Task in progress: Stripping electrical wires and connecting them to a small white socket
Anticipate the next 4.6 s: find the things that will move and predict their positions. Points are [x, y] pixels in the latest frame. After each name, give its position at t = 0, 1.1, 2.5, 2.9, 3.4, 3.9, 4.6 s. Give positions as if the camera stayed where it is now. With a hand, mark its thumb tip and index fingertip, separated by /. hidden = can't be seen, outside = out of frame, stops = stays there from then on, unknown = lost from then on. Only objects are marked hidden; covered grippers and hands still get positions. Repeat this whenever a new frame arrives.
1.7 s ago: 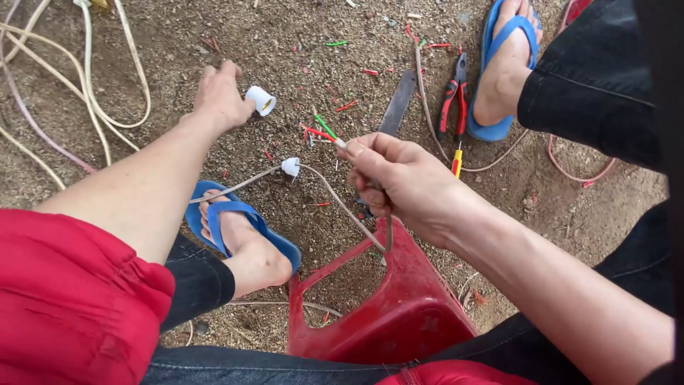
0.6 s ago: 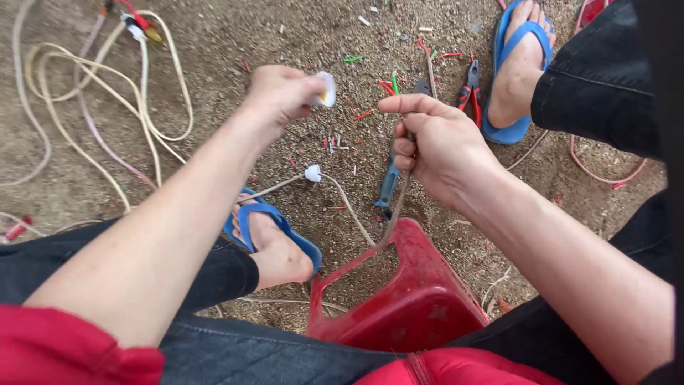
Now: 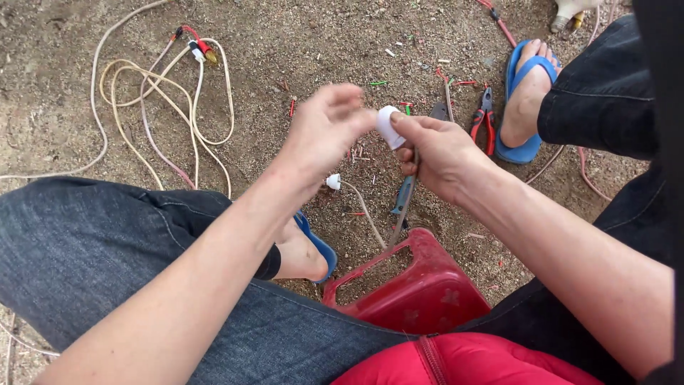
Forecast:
white plastic lamp socket: [390, 126] [333, 119] [344, 85] [342, 87] [339, 85] [342, 93] [349, 98]
beige cable with red and green wire ends: [405, 209] [405, 203] [395, 194] [393, 196] [393, 195] [398, 189] [436, 187]
left hand: [382, 114]/[359, 90] [345, 100]/[326, 95] [338, 89]/[335, 72] [338, 91]/[334, 66] [334, 86]/[329, 72] [335, 88]/[331, 79] [345, 92]/[340, 79]
right hand: [388, 117]/[391, 122] [395, 125]/[373, 115] [370, 115]/[359, 95] [369, 116]/[361, 97] [373, 115]/[363, 96] [377, 110]/[368, 95] [380, 98]/[375, 101]

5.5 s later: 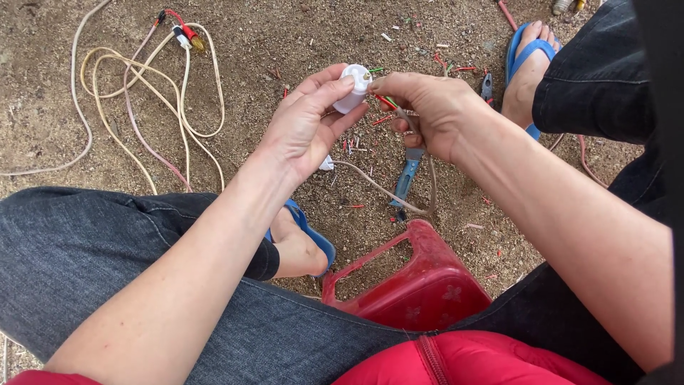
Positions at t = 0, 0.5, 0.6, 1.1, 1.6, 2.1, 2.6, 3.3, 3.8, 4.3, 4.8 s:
white plastic lamp socket: [352, 89] [350, 90] [350, 89] [354, 90] [355, 89] [353, 96] [353, 94] [342, 97] [329, 111] [323, 86] [334, 118]
beige cable with red and green wire ends: [433, 180] [429, 174] [430, 174] [425, 174] [418, 177] [428, 183] [439, 183] [438, 183] [415, 175] [417, 179] [426, 197]
left hand: [350, 83]/[342, 68] [346, 81]/[339, 70] [347, 81]/[340, 69] [351, 85]/[345, 68] [357, 87]/[347, 68] [353, 88]/[346, 76] [354, 86]/[345, 73] [343, 83]/[336, 76] [344, 89]/[345, 64] [359, 103]/[364, 70] [358, 133]/[384, 101]
right hand: [369, 85]/[380, 87] [368, 82]/[379, 87] [369, 82]/[377, 88] [374, 87]/[380, 93] [375, 87]/[380, 92] [375, 82]/[380, 94] [376, 88]/[378, 90] [377, 87]/[373, 84] [374, 83]/[363, 79] [380, 102]/[370, 105] [383, 129]/[386, 131]

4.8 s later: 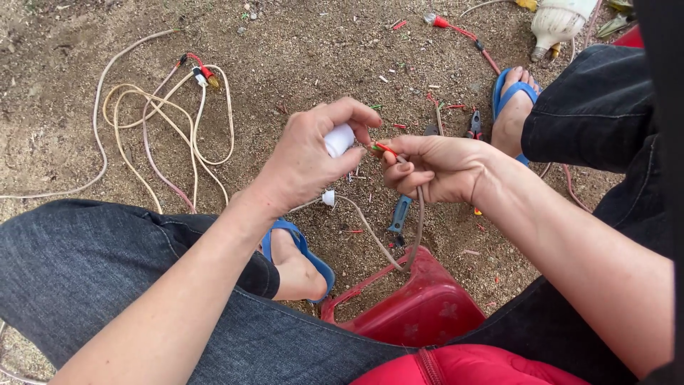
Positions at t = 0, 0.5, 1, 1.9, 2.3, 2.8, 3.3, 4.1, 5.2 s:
white plastic lamp socket: [339, 139] [341, 145] [335, 182] [342, 143] [346, 143] [347, 149] [336, 186] [342, 145] [338, 176]
beige cable with red and green wire ends: [421, 214] [424, 217] [443, 208] [427, 217] [426, 216] [424, 218] [442, 215] [432, 218] [438, 218]
left hand: [359, 152]/[381, 125] [362, 152]/[377, 122] [358, 169]/[354, 166] [365, 158]/[384, 114] [367, 157]/[388, 112] [365, 151]/[387, 119] [364, 171]/[356, 153] [367, 157]/[379, 115] [359, 173]/[353, 143]
right hand: [382, 153]/[384, 154] [381, 155]/[384, 161] [362, 173]/[369, 172] [379, 147]/[386, 155] [379, 148]/[389, 154] [380, 152]/[389, 160] [369, 174]/[376, 175] [380, 154]/[388, 161] [368, 170]/[378, 176]

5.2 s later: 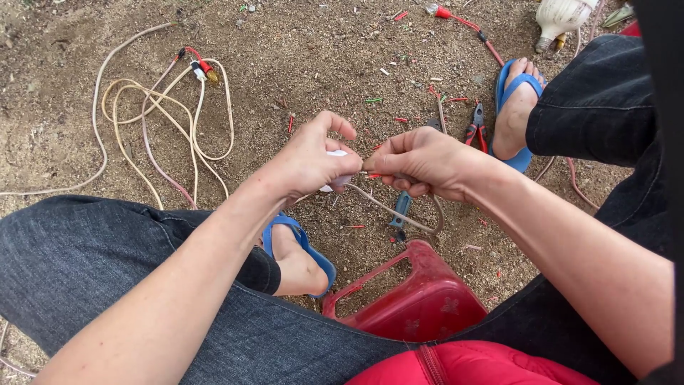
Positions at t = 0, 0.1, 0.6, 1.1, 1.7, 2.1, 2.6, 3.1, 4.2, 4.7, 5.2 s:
white plastic lamp socket: [338, 171] [338, 182] [343, 144] [350, 150] [335, 183] [330, 150] [327, 113] [330, 117] [326, 170] [327, 130] [335, 132]
beige cable with red and green wire ends: [439, 214] [440, 214] [430, 217] [427, 216] [441, 212] [433, 202] [412, 202] [413, 206] [391, 192] [425, 208] [424, 208]
left hand: [359, 168]/[353, 138] [360, 171]/[352, 147] [362, 164]/[378, 107] [363, 159]/[378, 107] [363, 170]/[359, 158] [357, 129]/[354, 109] [362, 119]/[359, 74] [358, 127]/[360, 78] [350, 156]/[342, 147] [349, 149]/[360, 87] [356, 145]/[370, 87]
right hand: [368, 165]/[378, 171] [364, 167]/[375, 172] [377, 150]/[386, 158] [377, 152]/[386, 159] [367, 176]/[374, 176] [381, 139]/[380, 143] [379, 120]/[379, 121] [372, 126]/[381, 133] [368, 159]/[364, 157] [365, 137]/[375, 140] [368, 137]/[380, 143]

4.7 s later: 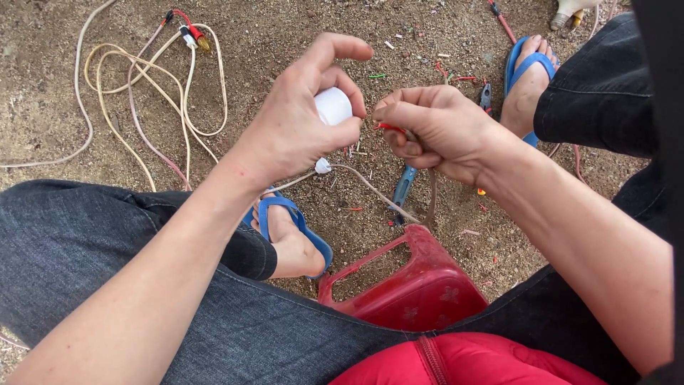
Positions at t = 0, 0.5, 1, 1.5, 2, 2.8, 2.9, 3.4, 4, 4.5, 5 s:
white plastic lamp socket: [332, 106] [342, 108] [338, 111] [328, 154] [328, 159] [339, 111] [339, 113] [339, 127] [326, 145] [327, 148] [330, 106]
beige cable with red and green wire ends: [433, 192] [432, 193] [432, 195] [427, 187] [385, 170] [434, 197] [433, 197] [441, 190] [444, 191] [440, 192] [433, 194]
left hand: [356, 127]/[371, 58] [364, 123]/[383, 57] [360, 131]/[366, 68] [358, 145]/[355, 124] [354, 147]/[349, 138] [362, 128]/[380, 70] [361, 129]/[379, 71] [354, 128]/[356, 85] [361, 131]/[353, 97] [357, 134]/[354, 105] [361, 126]/[365, 60]
right hand: [373, 114]/[383, 118] [376, 114]/[389, 122] [370, 125]/[380, 128] [367, 147]/[371, 143] [374, 144]/[370, 143] [379, 122]/[378, 123] [379, 123]/[377, 125] [371, 126]/[376, 125] [364, 130]/[373, 134] [363, 132]/[372, 136] [378, 116]/[383, 119]

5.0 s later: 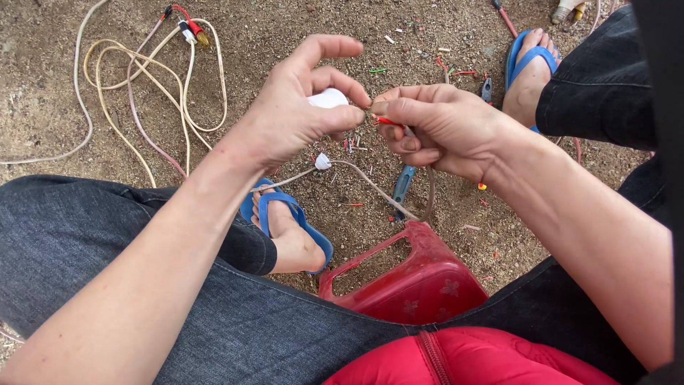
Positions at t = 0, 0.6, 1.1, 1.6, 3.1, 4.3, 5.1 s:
white plastic lamp socket: [328, 101] [332, 101] [327, 129] [323, 148] [349, 97] [362, 107] [366, 106]
beige cable with red and green wire ends: [432, 189] [429, 190] [436, 189] [405, 168] [437, 179] [437, 175] [429, 177]
left hand: [359, 121]/[363, 53] [365, 115]/[368, 52] [347, 134]/[348, 87] [352, 140]/[344, 125] [343, 78]/[353, 72] [360, 96]/[367, 88] [352, 90]/[367, 93]
right hand: [377, 110]/[382, 114] [383, 113]/[376, 117] [370, 130]/[376, 131] [373, 135]/[376, 134] [371, 102]/[377, 110] [383, 90]/[395, 99] [383, 88]/[391, 94]

